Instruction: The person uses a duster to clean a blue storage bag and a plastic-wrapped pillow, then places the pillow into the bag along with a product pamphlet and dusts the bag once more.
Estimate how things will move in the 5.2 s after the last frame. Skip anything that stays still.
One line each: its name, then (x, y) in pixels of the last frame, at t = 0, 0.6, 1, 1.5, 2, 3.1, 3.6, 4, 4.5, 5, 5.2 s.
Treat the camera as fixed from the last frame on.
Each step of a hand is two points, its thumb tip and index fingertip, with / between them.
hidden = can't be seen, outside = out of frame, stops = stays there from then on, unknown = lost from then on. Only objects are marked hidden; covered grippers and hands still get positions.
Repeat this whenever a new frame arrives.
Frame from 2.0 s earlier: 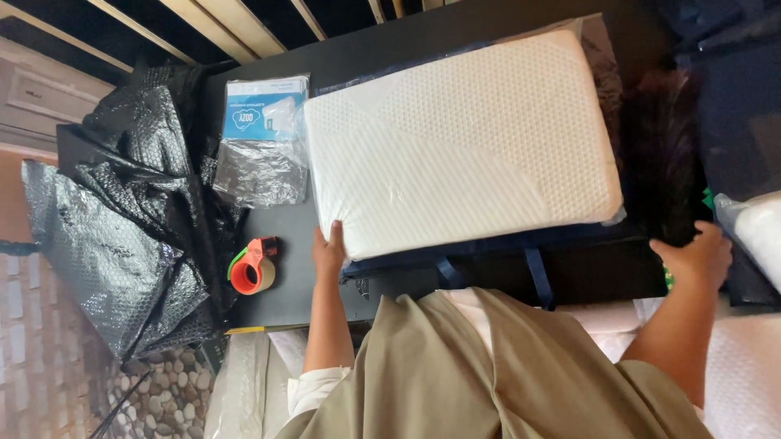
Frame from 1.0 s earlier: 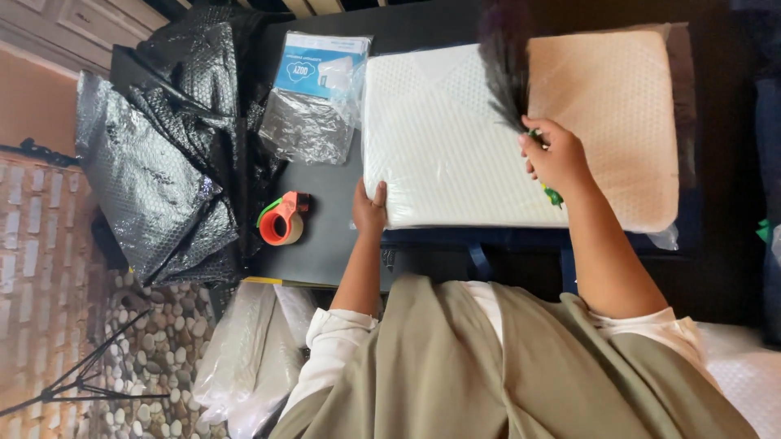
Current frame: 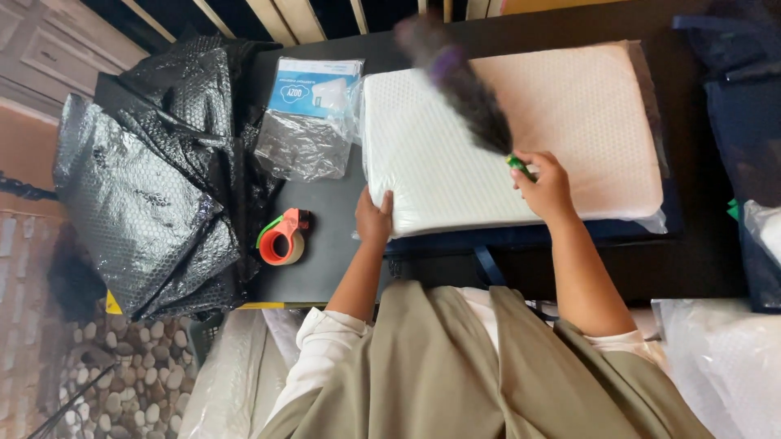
plastic-wrapped white pillow: (512, 137) (515, 138) (515, 138) (515, 138) (515, 138) (515, 138) (515, 138) (516, 137) (525, 145) (573, 161) (543, 146)
feather duster with green handle: (470, 104) (592, 128) (530, 143) (506, 155) (515, 194) (545, 155) (623, 127) (691, 152) (699, 224) stops
left hand: (392, 190)/(370, 185) (436, 197)/(428, 161) (435, 198)/(426, 164) (432, 198)/(422, 164) (432, 198)/(420, 164) (430, 198)/(420, 167) (429, 198)/(418, 166) (368, 195)/(353, 195) (358, 206)/(353, 208) (371, 185)/(347, 177) (403, 189)/(379, 192)
right hand: (513, 172)/(518, 151) (588, 200)/(602, 186) (595, 211)/(599, 192) (586, 211)/(588, 190) (595, 255)/(592, 239) (610, 251)/(613, 229) (672, 224)/(680, 210) (674, 231)/(685, 222) (667, 209)/(662, 217) (701, 199)/(775, 143) (635, 223)/(677, 201)

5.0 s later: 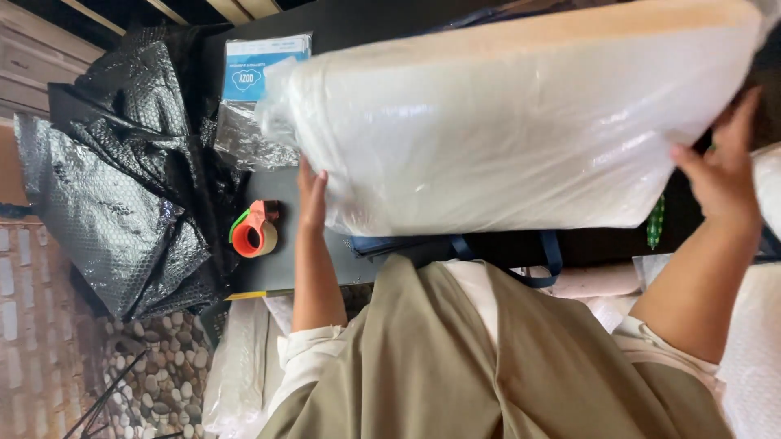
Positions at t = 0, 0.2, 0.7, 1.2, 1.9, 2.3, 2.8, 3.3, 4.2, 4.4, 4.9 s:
plastic-wrapped white pillow: (512, 128) (494, 109) (499, 100) (510, 134) (522, 206) (523, 201) (573, 241) (653, 264) (610, 282) (593, 293) (528, 261)
blue storage bag with clear window: (451, 244) (451, 244) (451, 244) (451, 244) (402, 118) (414, 107) (444, 91) (486, 66) (472, 89) (454, 87) (405, 94)
left hand: (322, 170)/(303, 163) (360, 169)/(342, 173) (390, 164)/(354, 169) (400, 251)/(393, 219) (404, 142)/(401, 106) (423, 193)/(435, 168) (454, 210)/(470, 180) (481, 125)/(474, 94) (477, 142)/(485, 123) (462, 137)/(477, 86) (443, 54)/(476, 82)
right hand: (664, 151)/(742, 80) (606, 179)/(652, 150) (550, 194)/(598, 173) (430, 129)/(449, 110) (517, 250)/(530, 240) (584, 241)/(595, 260) (582, 329)/(607, 311) (654, 387)/(672, 368) (593, 406)/(598, 392) (570, 396)/(576, 387) (532, 339)/(537, 330)

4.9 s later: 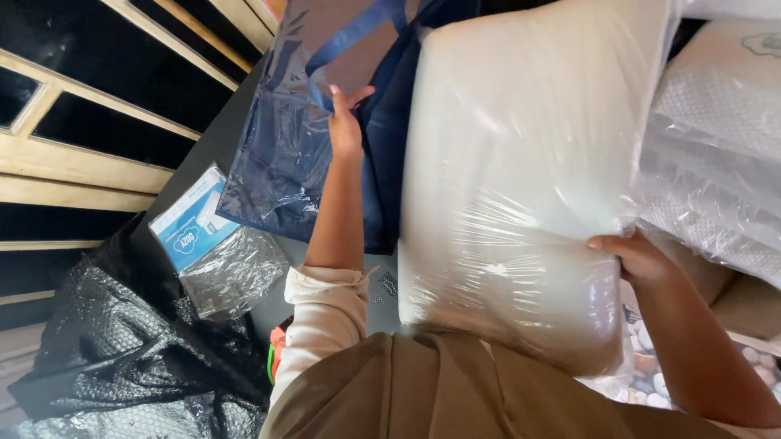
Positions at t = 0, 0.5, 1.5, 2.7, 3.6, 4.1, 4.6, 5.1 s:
plastic-wrapped white pillow: (531, 183) (494, 168) (477, 148) (448, 128) (426, 153) (447, 169) (450, 167) (417, 121)
blue storage bag with clear window: (330, 122) (338, 138) (352, 136) (357, 112) (361, 111) (390, 122) (425, 144) (402, 107)
left hand: (332, 87)/(372, 91) (384, 216)/(369, 192) (365, 272)/(361, 269) (349, 254)/(347, 262) (345, 261)/(335, 264) (367, 282)/(352, 279) (402, 331)/(394, 321) (378, 279)/(358, 275)
right hand: (592, 243)/(588, 234) (552, 194)/(556, 191) (386, 241)/(380, 246) (360, 267)/(348, 240) (500, 33)/(487, 30) (548, 62)/(539, 62) (611, 104)/(599, 116) (565, 92)/(568, 66)

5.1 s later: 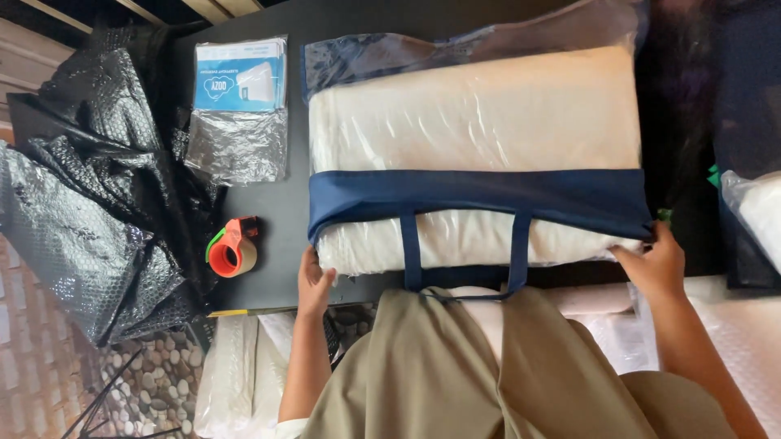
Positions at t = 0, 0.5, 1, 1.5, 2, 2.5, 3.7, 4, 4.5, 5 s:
plastic-wrapped white pillow: (476, 159) (477, 109) (467, 100) (455, 121) (445, 135) stops
blue storage bag with clear window: (476, 134) (478, 123) (470, 117) (464, 143) (466, 150) (461, 143) stops
blue and white product pamphlet: (239, 77) (239, 77) (239, 77) (239, 77) (239, 77) (239, 77) (244, 85) (247, 98) (255, 165) (295, 199)
left hand: (331, 263)/(323, 242) (339, 217)/(337, 217) (321, 208)/(317, 208) (303, 257)/(298, 252) (311, 265)/(316, 252) (274, 204)/(251, 184) (254, 131)/(253, 113) (253, 125)/(256, 118) (264, 194)/(270, 190) (313, 240)/(310, 235)
right hand: (612, 247)/(639, 227) (623, 189)/(634, 187) (623, 180)/(623, 177) (606, 225)/(619, 203) (441, 197)/(458, 151) (400, 182)/(410, 148) (396, 180)/(412, 146) (395, 180)/(411, 145) (393, 175)/(406, 140) (374, 242)/(380, 190)

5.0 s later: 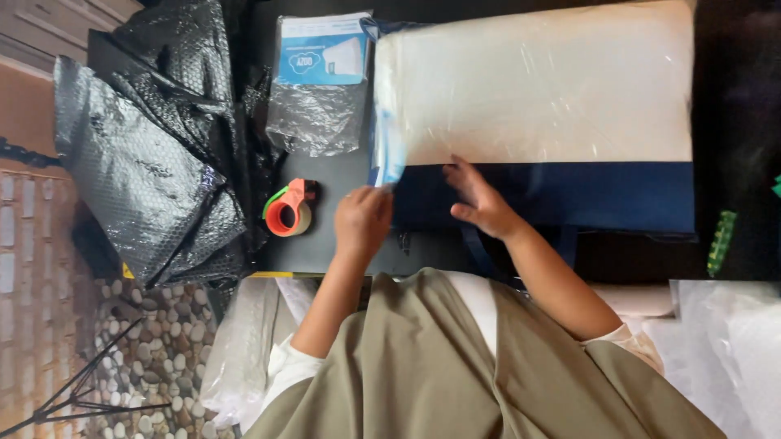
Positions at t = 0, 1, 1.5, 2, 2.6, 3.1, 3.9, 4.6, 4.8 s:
feather duster with green handle: (738, 140) (738, 140) (738, 140) (738, 140) (738, 140) (738, 140) (738, 140) outside (676, 72)
blue storage bag with clear window: (535, 124) (525, 143) (519, 143) (519, 143) (509, 154) (509, 157) (501, 150) (508, 135) (508, 135)
blue and white product pamphlet: (388, 149) (589, 301) (506, 131) (496, 120) stops
left hand: (389, 196)/(388, 191) (489, 204)/(481, 203) (429, 280)/(448, 255) (347, 224)/(348, 217) (373, 230)/(365, 232) (356, 220)/(351, 226) (333, 215)/(330, 220) (403, 194)/(342, 174) (403, 200)/(339, 181)
right hand: (452, 204)/(460, 156) (598, 306)/(597, 293) (524, 208)/(531, 191) (474, 174)/(491, 143) (365, 253)/(379, 240) (373, 231)/(376, 227) (633, 245)/(635, 245) (725, 203)/(751, 189) (657, 175)/(679, 141)

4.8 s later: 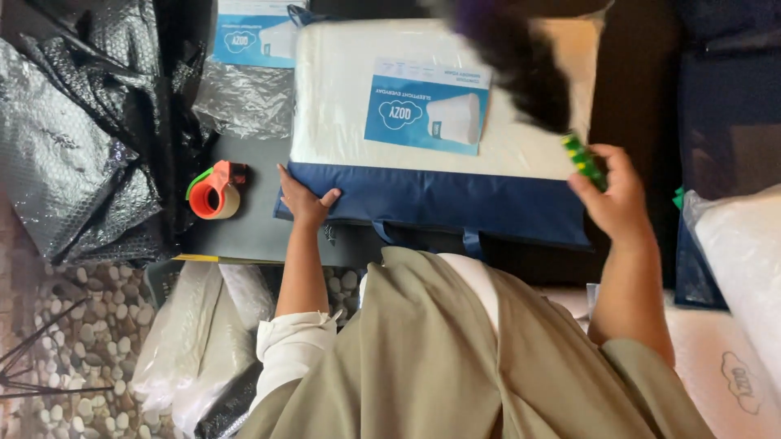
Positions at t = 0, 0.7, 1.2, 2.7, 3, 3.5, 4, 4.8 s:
feather duster with green handle: (525, 73) (402, 44) (441, 46) (462, 109) (454, 83) (513, 74) (642, 103) (490, 181)
left hand: (341, 191)/(277, 167) (343, 193)/(290, 169) (344, 192)/(292, 168) (361, 155)/(333, 127) (360, 156)/(336, 135) (357, 155)/(332, 127) stops
right hand: (570, 181)/(590, 149) (481, 125)/(474, 102) (494, 113)/(494, 95) (579, 161)/(574, 154) (569, 168)/(567, 157) (607, 171)/(602, 158) (661, 201)/(661, 194) (610, 216)/(597, 202)

